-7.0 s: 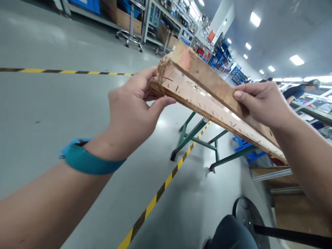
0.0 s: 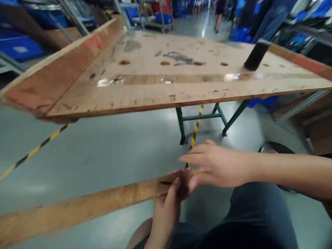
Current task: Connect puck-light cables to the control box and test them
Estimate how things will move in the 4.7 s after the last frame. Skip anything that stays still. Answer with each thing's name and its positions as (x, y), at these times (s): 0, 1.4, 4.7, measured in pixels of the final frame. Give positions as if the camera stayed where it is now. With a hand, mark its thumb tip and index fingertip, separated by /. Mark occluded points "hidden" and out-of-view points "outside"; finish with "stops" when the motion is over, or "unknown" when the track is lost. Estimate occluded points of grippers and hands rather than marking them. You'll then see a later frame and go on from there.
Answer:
long wooden strip: (112, 199) (180, 173) (189, 161)
right hand: (181, 200)/(176, 175) (218, 172)/(215, 166) (214, 159)/(219, 162)

